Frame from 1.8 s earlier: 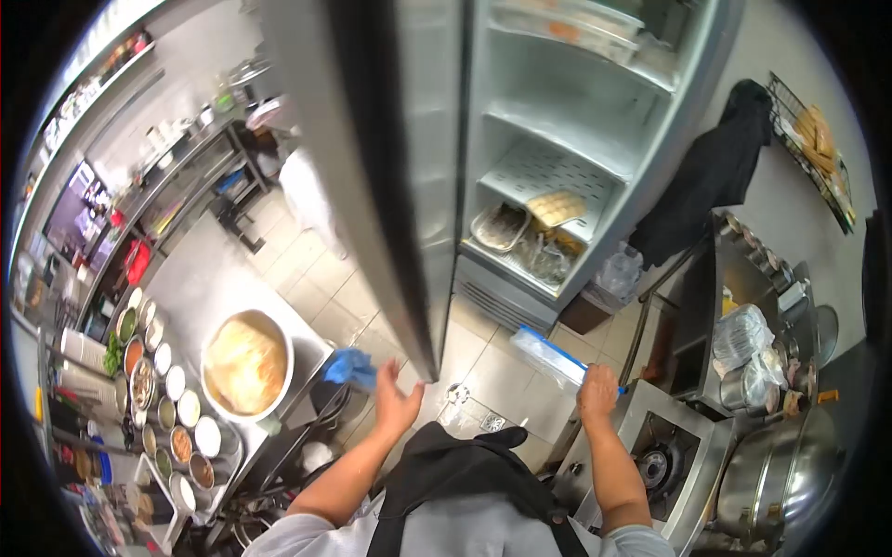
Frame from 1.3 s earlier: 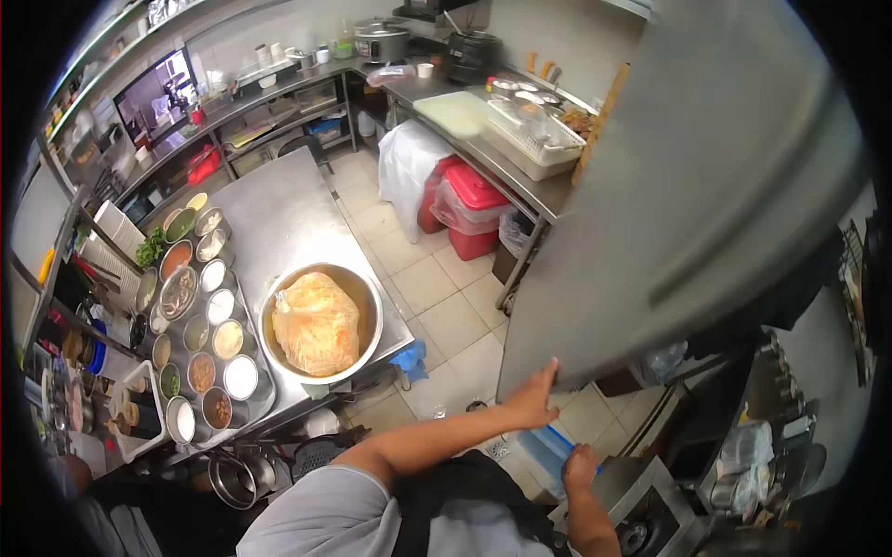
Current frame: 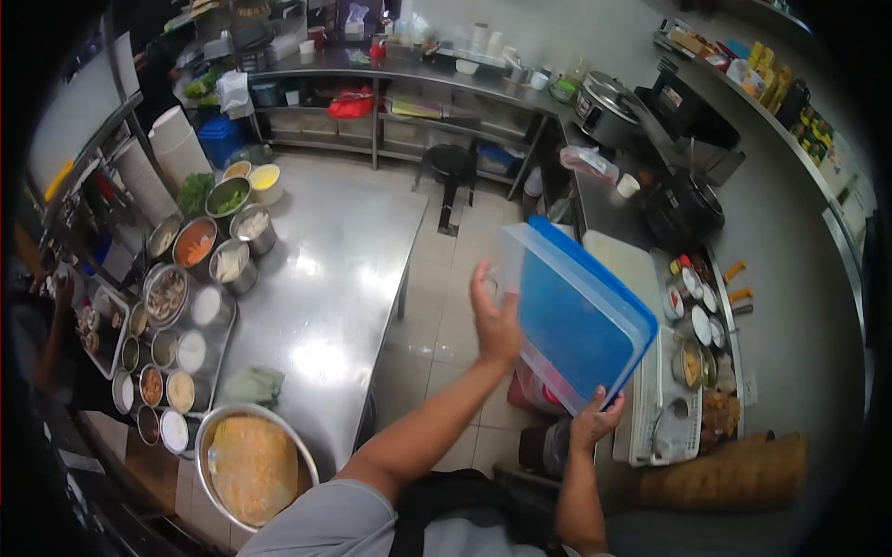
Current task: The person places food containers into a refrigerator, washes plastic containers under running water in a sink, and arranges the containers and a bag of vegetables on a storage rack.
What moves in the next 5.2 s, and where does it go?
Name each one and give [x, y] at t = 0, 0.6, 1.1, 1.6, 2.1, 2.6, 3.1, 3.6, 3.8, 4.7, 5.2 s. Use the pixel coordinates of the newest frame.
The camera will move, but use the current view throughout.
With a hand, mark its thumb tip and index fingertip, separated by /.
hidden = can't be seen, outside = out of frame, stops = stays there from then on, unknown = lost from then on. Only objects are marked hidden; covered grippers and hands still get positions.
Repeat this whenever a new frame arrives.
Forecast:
large clear container with blue lid: [574, 315] [530, 143] [478, 101] [425, 78] [336, 65] [285, 69] [225, 100] [204, 95] [198, 100] [145, 129] [124, 139]
left hand: [518, 286]/[492, 257] [487, 111]/[488, 108] [436, 90]/[433, 89] [392, 81]/[382, 78] [315, 85]/[304, 82] [266, 77]/[254, 76] [215, 96]/[208, 102] [189, 91]/[187, 89] [189, 89]/[185, 92] [141, 129]/[137, 136] [122, 139]/[118, 144]
right hand: [599, 384]/[611, 382] [585, 178]/[594, 175] [518, 101]/[525, 98] [456, 73]/[461, 69] [368, 60]/[369, 60] [307, 69]/[307, 71] [240, 94]/[242, 100] [214, 105]/[213, 110] [218, 101]/[218, 105] [172, 132]/[175, 135] [145, 155]/[150, 155]

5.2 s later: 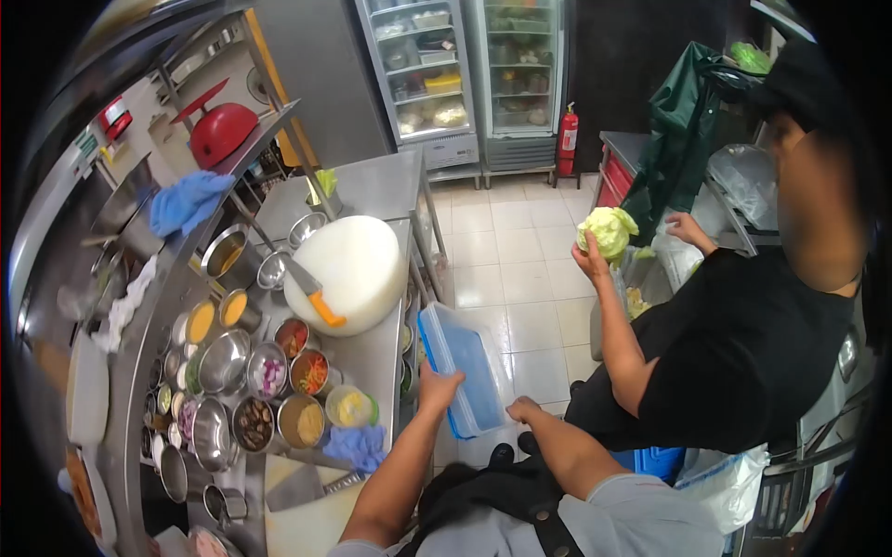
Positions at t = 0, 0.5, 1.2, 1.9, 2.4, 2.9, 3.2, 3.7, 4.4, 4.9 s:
large clear container with blue lid: [466, 373] [456, 222] [565, 123] [698, 131] [681, 124] [677, 137] [684, 139] [678, 126] [682, 125] [686, 117]
small clear container with sticker: hidden [784, 89] [784, 89] [794, 97] [705, 111] [694, 130] [699, 131] [688, 117] [688, 118] [693, 106]
green bag of vegetables: [750, 58] [750, 58] [750, 58] [750, 58] [750, 58] [750, 58] [750, 58] [745, 56] [748, 48] [747, 19]
left hand: [460, 370]/[443, 354] [435, 213]/[427, 210] [511, 100]/[529, 107] [666, 101]/[680, 115] [668, 112]/[678, 119] [664, 127]/[672, 134] [674, 130]/[682, 137] [675, 118]/[683, 126] [678, 117]/[686, 126] [683, 108]/[692, 118]
right hand: [507, 402]/[517, 404] [504, 222]/[518, 226] [743, 77]/[754, 94] [809, 113]/[812, 117] [701, 131]/[700, 136] [680, 58]/[694, 61] [728, 48]/[748, 40] [734, 53]/[755, 51] [742, 36]/[753, 39] outside

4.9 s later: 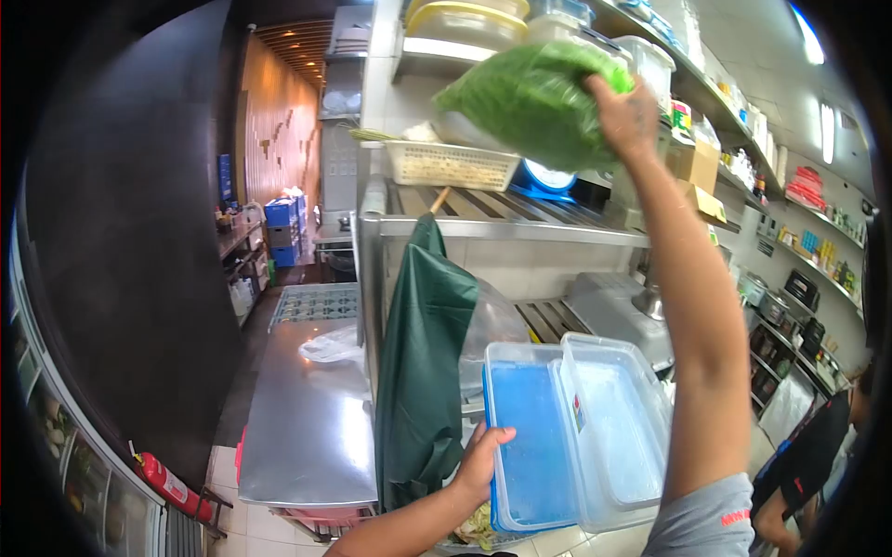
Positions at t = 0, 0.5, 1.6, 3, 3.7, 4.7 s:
large clear container with blue lid: [551, 439] [655, 360] [576, 209] hidden hidden hidden
small clear container with sticker: [617, 425] [742, 339] [589, 167] hidden hidden hidden
green bag of vegetables: [537, 104] [766, 116] [579, 97] hidden hidden hidden
left hand: [507, 426]/[522, 420] [601, 295]/[630, 302] [500, 159]/[500, 167] [606, 495]/[601, 487] [672, 444]/[666, 440] [706, 404]/[705, 405]

